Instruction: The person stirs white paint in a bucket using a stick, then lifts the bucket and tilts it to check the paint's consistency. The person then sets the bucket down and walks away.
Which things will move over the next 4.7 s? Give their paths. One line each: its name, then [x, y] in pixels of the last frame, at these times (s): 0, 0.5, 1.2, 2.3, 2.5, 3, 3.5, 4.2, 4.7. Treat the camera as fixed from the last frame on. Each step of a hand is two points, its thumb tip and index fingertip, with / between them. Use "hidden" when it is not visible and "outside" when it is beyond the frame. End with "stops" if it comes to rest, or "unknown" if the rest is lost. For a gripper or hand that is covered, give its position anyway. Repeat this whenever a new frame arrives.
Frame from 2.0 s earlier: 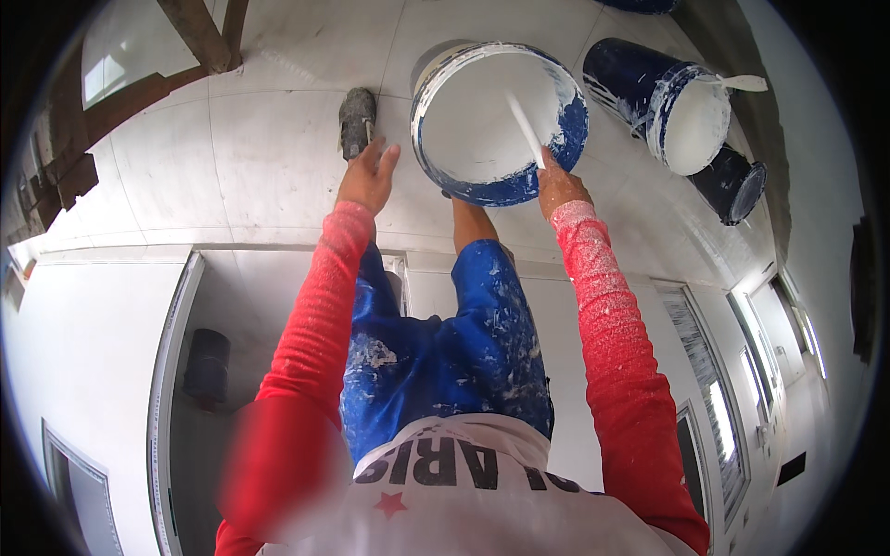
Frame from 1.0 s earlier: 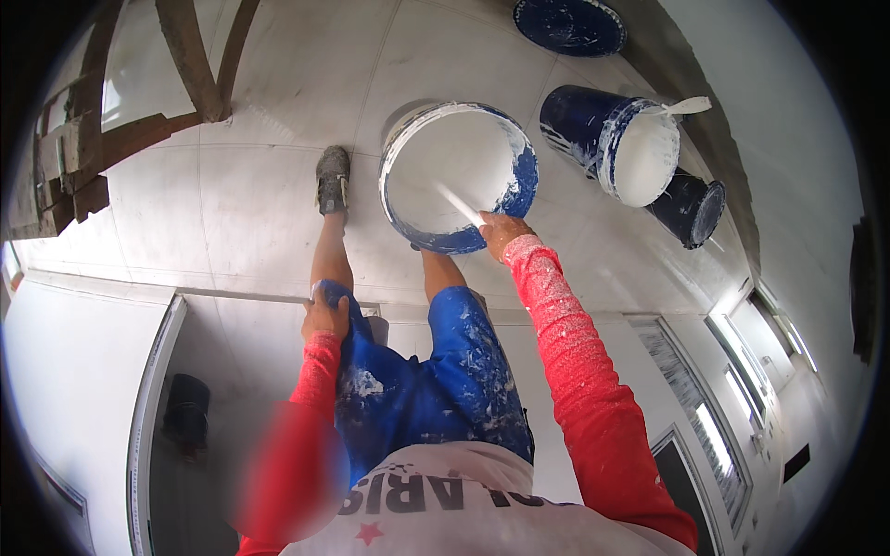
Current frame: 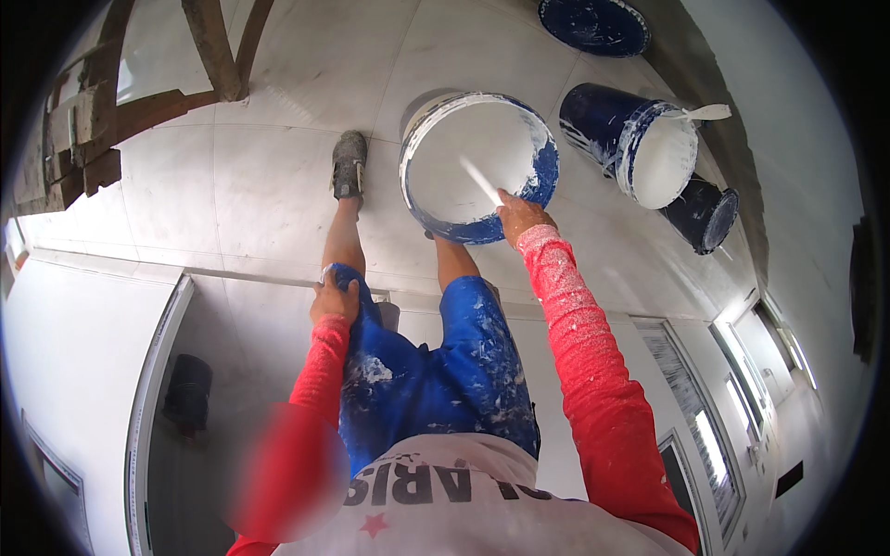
white stirring stick: [483, 182] [489, 193] [506, 207] [489, 165] [484, 203] [496, 178] [483, 186] [509, 205] [507, 217]
right hand: [507, 212]/[507, 200] [513, 223]/[511, 212] [520, 238]/[522, 229] [507, 201]/[506, 194] [508, 220]/[510, 213] [505, 210]/[508, 206] [501, 218]/[503, 210] [542, 237]/[538, 225] [541, 248]/[536, 234]

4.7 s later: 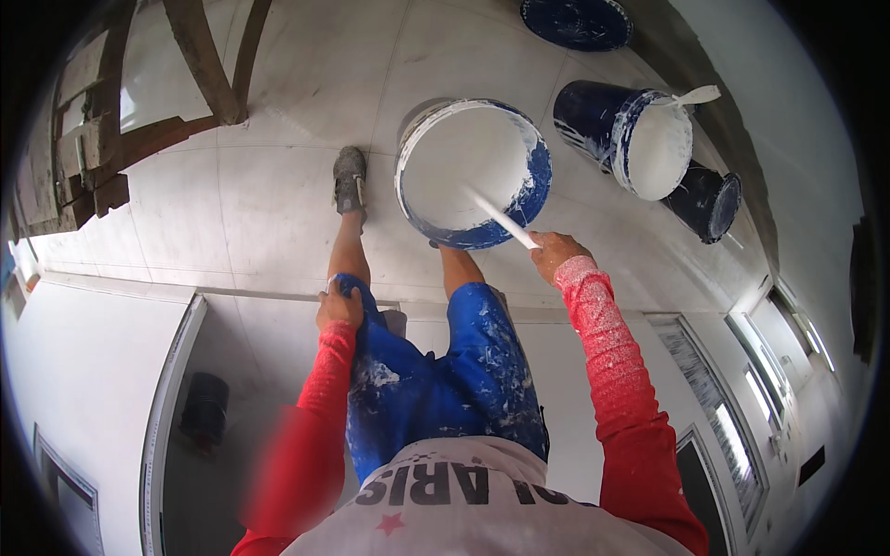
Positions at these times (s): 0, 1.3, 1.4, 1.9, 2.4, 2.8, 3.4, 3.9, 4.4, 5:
blue bucket of white paint: [473, 174] [473, 174] [473, 174] [473, 174] [480, 177] [481, 181] [435, 203] [437, 208] [443, 205] [434, 207]
white stirring stick: [503, 220] [496, 210] [494, 232] [528, 128] [516, 232] [464, 271] [369, 256] [482, 216] [441, 218] [465, 213]
left hand: [355, 291]/[334, 280] [357, 290]/[335, 278] [359, 289]/[336, 279] [442, 107]/[432, 96] [460, 117]/[443, 110] [448, 124]/[427, 121] [347, 213]/[353, 208] [347, 224]/[350, 224] [366, 169]/[363, 174] [343, 198]/[345, 207]
right hand: [538, 248]/[534, 235] [523, 246]/[520, 232] [526, 249]/[521, 236] [585, 161]/[544, 135] [541, 265]/[543, 246] [464, 280]/[463, 275] [377, 247]/[368, 252] [484, 247]/[483, 242] [454, 253]/[456, 230] [480, 236]/[479, 226]

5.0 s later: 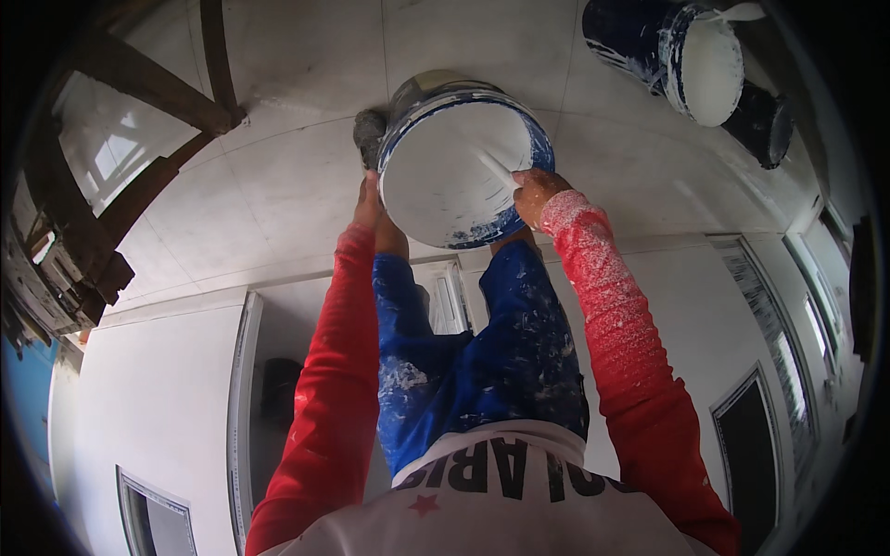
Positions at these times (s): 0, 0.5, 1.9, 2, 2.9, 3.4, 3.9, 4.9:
blue bucket of white paint: [466, 163] [473, 140] stops
white stirring stick: [498, 170] [455, 216] [576, 186] [574, 192] [570, 229] [611, 208] [675, 203] [718, 113]
left hand: [364, 174]/[371, 179] [348, 197]/[339, 198] [563, 14]/[522, 11] [579, 8]/[541, 2] [424, 214]/[419, 211] [405, 230]/[407, 232] [535, 224]/[515, 222] [548, 199]/[537, 196]
right hand: [519, 195]/[518, 181] [480, 247]/[481, 229] [564, 233]/[558, 221] [566, 234]/[560, 217] [609, 281]/[596, 248] [671, 274]/[666, 248] [728, 270]/[720, 246] [729, 123]/[729, 104]

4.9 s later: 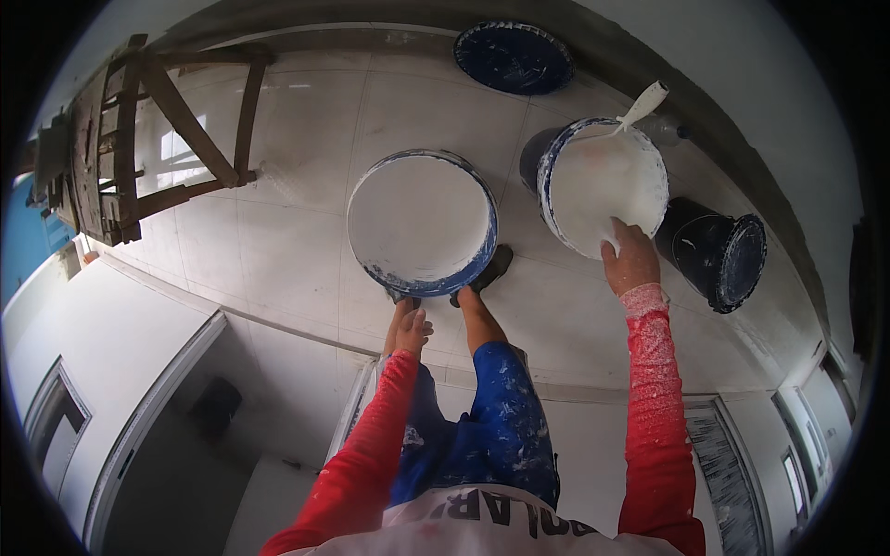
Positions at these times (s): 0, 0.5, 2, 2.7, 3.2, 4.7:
blue bucket of white paint: [421, 224] [417, 233] [341, 331] [321, 386] [311, 355] [316, 347]
white stirring stick: [612, 236] hidden [647, 297] stops
left hand: [416, 309]/[419, 307] [382, 290]/[378, 281] [210, 367]/[236, 342] [219, 426]/[229, 416] [207, 391]/[213, 384] [228, 407]/[234, 401]
right hand: [610, 243]/[617, 222] [446, 188]/[464, 170] [476, 368]/[472, 315] [449, 450]/[460, 389] [423, 403]/[431, 333] [422, 350]/[437, 300]

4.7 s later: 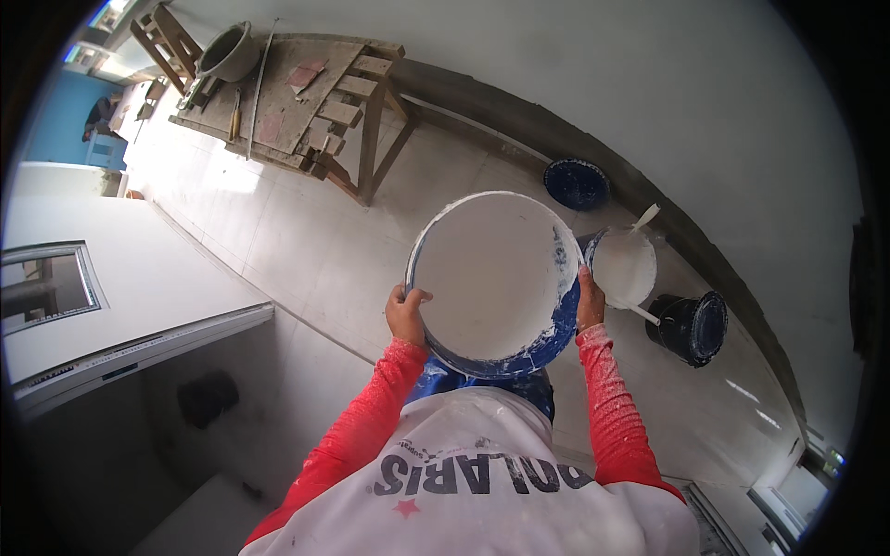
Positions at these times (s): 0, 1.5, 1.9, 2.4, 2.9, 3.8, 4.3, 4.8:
blue bucket of white paint: [494, 285] [424, 239] [426, 237] [454, 233] [460, 253] [515, 276] [504, 303] [513, 281]
left hand: [419, 302]/[420, 303] [347, 310]/[359, 265] [338, 317]/[349, 271] [325, 333]/[330, 268] [359, 296]/[359, 264] [432, 295]/[433, 291] [436, 305]/[436, 297] [435, 295]/[432, 286]
right hand: [582, 266]/[570, 268] [617, 200]/[620, 124] [663, 226]/[653, 142] [696, 238]/[679, 172] [596, 235]/[582, 227] [614, 258]/[600, 259] [595, 290]/[586, 288] [610, 265]/[592, 267]

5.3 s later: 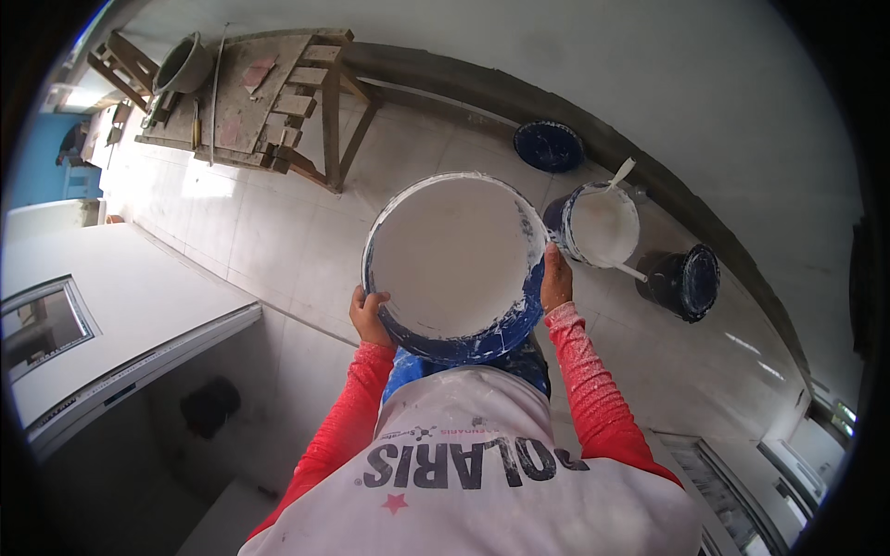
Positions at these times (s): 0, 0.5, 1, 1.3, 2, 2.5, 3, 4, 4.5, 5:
blue bucket of white paint: [456, 268] [461, 264] [441, 257] [443, 250] [437, 267] [435, 283] [436, 285] [457, 300] [450, 278] [435, 227]
left hand: [381, 294]/[383, 285] [379, 282]/[382, 272] [358, 291]/[360, 286] [361, 274]/[363, 270] [356, 295]/[361, 292] [367, 321]/[369, 323] [360, 319]/[364, 316] [390, 312]/[394, 311] [366, 308]/[372, 302] [344, 287]/[358, 251]
right hand: [560, 235]/[550, 236] [568, 236]/[555, 234] [542, 219]/[532, 224] [549, 212]/[530, 221] [532, 227]/[520, 235] [525, 246]/[523, 243] [538, 253]/[525, 250] [539, 257]/[539, 260] [556, 240]/[549, 242] [615, 210]/[626, 155]

